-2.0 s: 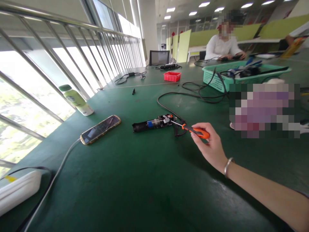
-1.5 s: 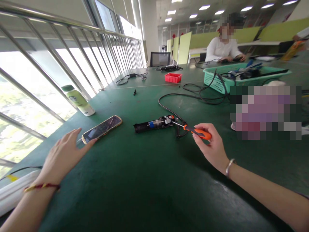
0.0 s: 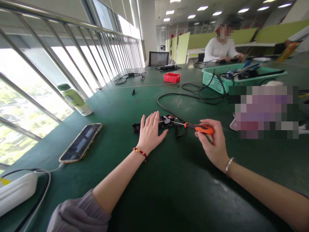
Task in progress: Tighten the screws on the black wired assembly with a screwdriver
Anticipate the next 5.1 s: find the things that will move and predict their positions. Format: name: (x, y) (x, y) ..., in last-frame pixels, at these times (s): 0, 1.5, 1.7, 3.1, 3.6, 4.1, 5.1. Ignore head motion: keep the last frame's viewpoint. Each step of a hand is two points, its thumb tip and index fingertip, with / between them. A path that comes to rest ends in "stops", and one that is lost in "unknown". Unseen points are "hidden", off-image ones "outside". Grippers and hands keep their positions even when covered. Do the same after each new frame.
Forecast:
orange and black screwdriver: (197, 128) (200, 134) (199, 129) (199, 132) (198, 131) (199, 131) (200, 130)
smartphone in yellowish case: (82, 142) (82, 142) (82, 142) hidden (80, 141) (81, 142) (74, 146)
left hand: (166, 129)/(159, 112) (161, 129)/(158, 121) (159, 129)/(158, 122) unknown
right hand: (197, 132)/(201, 123) (197, 133)/(201, 129) (199, 133)/(204, 125) (197, 135)/(199, 129) (197, 135)/(199, 129) stops

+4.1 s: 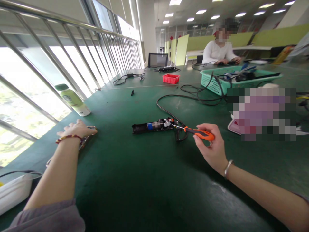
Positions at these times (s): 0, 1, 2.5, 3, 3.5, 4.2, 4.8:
orange and black screwdriver: (197, 132) (198, 131) (197, 132) (196, 133) (196, 132) (198, 138) (184, 152)
black wired assembly: (155, 126) (155, 126) (155, 126) (155, 126) (155, 125) (157, 126) (133, 127)
smartphone in yellowish case: (79, 143) (68, 148) stops
white power strip: (14, 193) hidden hidden (6, 196) stops
right hand: (195, 136)/(197, 129) (196, 135)/(199, 129) (195, 135)/(198, 130) (194, 137)/(196, 130) (199, 135)/(200, 127) (197, 139)/(198, 134) (182, 159)/(175, 152)

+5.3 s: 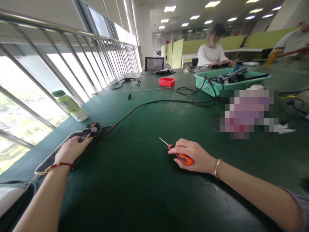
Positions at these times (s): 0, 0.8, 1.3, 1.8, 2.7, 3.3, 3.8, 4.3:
orange and black screwdriver: (178, 153) (177, 154) (178, 150) (189, 132) (188, 129) (189, 129) (189, 128) (180, 136)
black wired assembly: (85, 134) (83, 133) (86, 131) (164, 132) (163, 130) (163, 130) (162, 130) (154, 132)
left hand: (94, 136)/(84, 140) (86, 136)/(76, 133) (90, 132)/(83, 130) (164, 137)/(166, 129) (98, 138)/(104, 134) (85, 141)/(89, 138) (106, 139)/(111, 138) (147, 146)/(149, 147)
right hand: (175, 160)/(169, 155) (175, 161)/(169, 155) (175, 156)/(171, 151) (184, 137)/(182, 127) (184, 136)/(182, 124) (185, 136)/(183, 125) (185, 136)/(183, 126) (180, 145)/(173, 133)

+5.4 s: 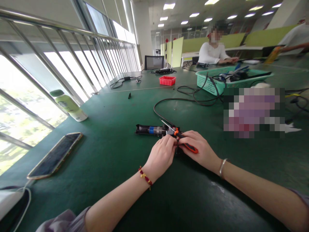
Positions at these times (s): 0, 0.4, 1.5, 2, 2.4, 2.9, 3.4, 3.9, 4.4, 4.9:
orange and black screwdriver: (183, 141) (185, 138) (187, 134) (178, 126) (177, 129) (179, 127) (197, 116) (193, 121) (185, 113) (183, 112)
left hand: (174, 145)/(176, 147) (170, 141)/(173, 141) (169, 133)/(169, 132) (168, 135)/(168, 132) (169, 134)/(168, 132) (167, 135)/(167, 131) (165, 135)/(166, 132) (166, 135)/(166, 132) (165, 135)/(167, 130) (166, 132)/(168, 128)
right hand: (180, 146)/(178, 146) (182, 143)/(180, 143) (185, 138)/(183, 139) (177, 131)/(173, 131) (176, 133)/(173, 133) (178, 133)/(175, 127) (192, 116)/(194, 119) (188, 122)/(190, 125) (186, 116)/(185, 105) (181, 116)/(183, 105)

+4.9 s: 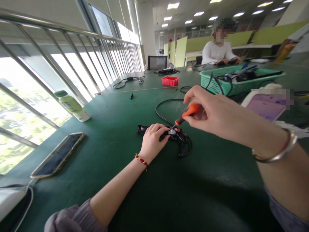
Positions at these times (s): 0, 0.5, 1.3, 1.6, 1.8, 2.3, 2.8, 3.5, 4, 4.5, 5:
orange and black screwdriver: (186, 115) (190, 124) (194, 129) (193, 127) (190, 128) (191, 131) (191, 134) (188, 124) (187, 124) (188, 123) (186, 125)
right hand: (183, 119)/(185, 108) (187, 130)/(188, 116) (192, 135)/(190, 124) (186, 130)/(201, 130) (190, 131)/(194, 129) (190, 136)/(194, 135) (188, 139)/(193, 137) (185, 122)/(181, 112) (188, 126)/(177, 112) (187, 125)/(178, 110) (185, 128)/(175, 110)

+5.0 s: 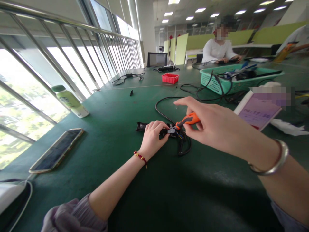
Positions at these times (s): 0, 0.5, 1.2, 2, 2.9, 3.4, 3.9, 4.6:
right hand: (186, 124)/(176, 105) (186, 122)/(177, 105) (182, 124)/(179, 108) (185, 118)/(184, 110) (181, 119)/(180, 114) (181, 117)/(181, 110) (185, 116)/(185, 112) (185, 121)/(181, 105)

